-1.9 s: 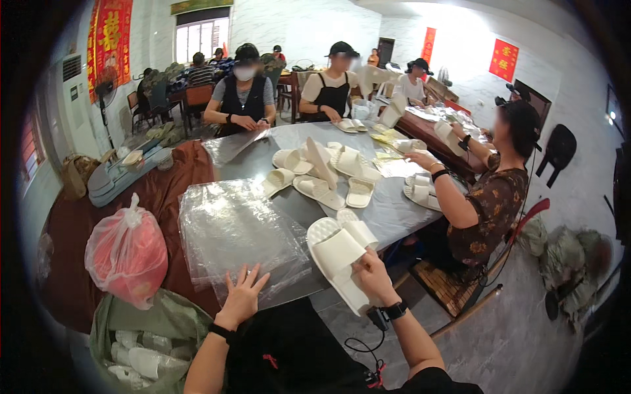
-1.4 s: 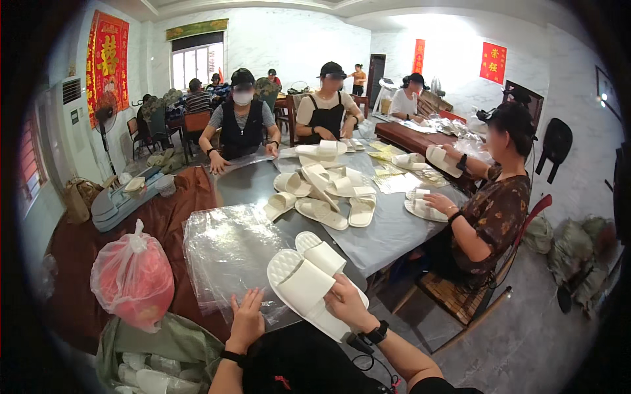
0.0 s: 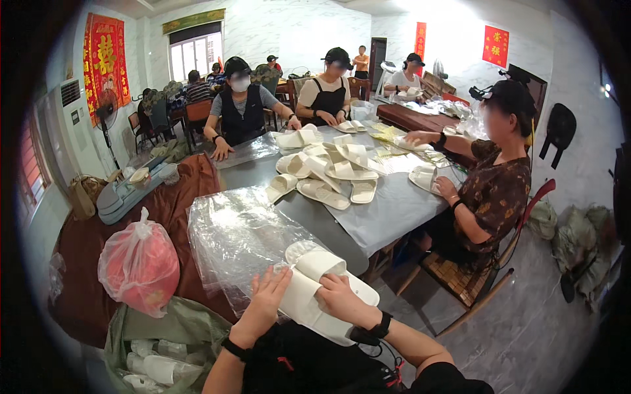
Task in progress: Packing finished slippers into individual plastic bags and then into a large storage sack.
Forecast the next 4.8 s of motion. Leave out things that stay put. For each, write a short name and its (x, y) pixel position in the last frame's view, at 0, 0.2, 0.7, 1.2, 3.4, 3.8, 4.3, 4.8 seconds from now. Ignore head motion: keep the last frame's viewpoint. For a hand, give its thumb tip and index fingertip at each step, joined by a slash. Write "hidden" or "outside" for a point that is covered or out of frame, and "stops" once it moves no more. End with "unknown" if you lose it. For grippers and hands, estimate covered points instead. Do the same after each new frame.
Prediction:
pair of white slippers: (320, 291) (309, 291) (295, 278) (287, 252) (278, 261) (276, 261) (276, 263) (272, 268)
clear plastic bag: (251, 246) (258, 247) (267, 257) (281, 253) (275, 258) (275, 257) (273, 260) (270, 266)
left hand: (273, 301)/(290, 273) (279, 306)/(298, 278) (291, 315)/(315, 287) (282, 315)/(309, 294) (271, 327)/(274, 316) (255, 306)/(261, 305) (248, 302)/(243, 286) (248, 299)/(237, 279)
right hand: (321, 302)/(318, 297) (313, 300)/(308, 293) (301, 289)/(298, 279) (279, 261)/(276, 253) (339, 285)/(325, 276) (333, 293)/(325, 279) (320, 275)/(328, 275) (296, 311)/(276, 288)

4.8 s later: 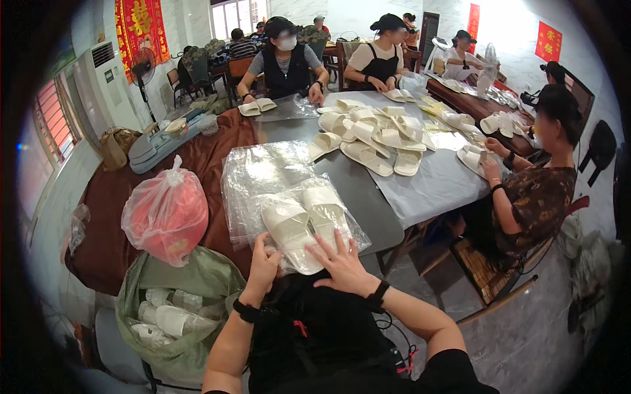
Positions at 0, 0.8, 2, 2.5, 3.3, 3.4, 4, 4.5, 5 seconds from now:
pair of white slippers: (308, 227) (325, 160) (169, 297) (174, 322) (171, 327) stops
clear plastic bag: (308, 224) (333, 158) (165, 300) (172, 323) stops
large green woven sack: (181, 313) (181, 313) (153, 339) (163, 326) (167, 291) (178, 282) (181, 299) (175, 281) hidden
left hand: (278, 256)/(270, 234) (211, 321)/(205, 299) outside/(236, 386) (194, 387)/(194, 381) (177, 371)/(179, 361) (190, 359)/(184, 340) (194, 336)/(190, 303) (180, 322)/(179, 307) (179, 334)/(174, 333)
right hand: (324, 275)/(309, 248) (353, 195)/(352, 182) (205, 308)/(185, 308) (208, 311)/(185, 309) (180, 224)/(176, 218) (210, 263)/(198, 260) (418, 380)/(411, 371) (371, 387)/(366, 378) outside/(374, 388)

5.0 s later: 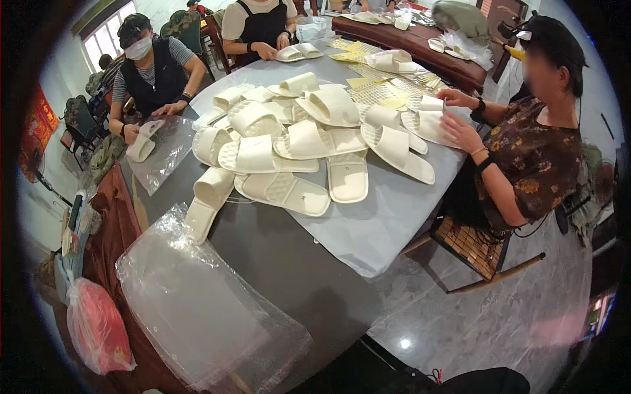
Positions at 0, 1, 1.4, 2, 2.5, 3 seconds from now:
right hand: (409, 392)/(404, 381) (423, 386)/(423, 370) outside outside (428, 362)/(412, 349) outside

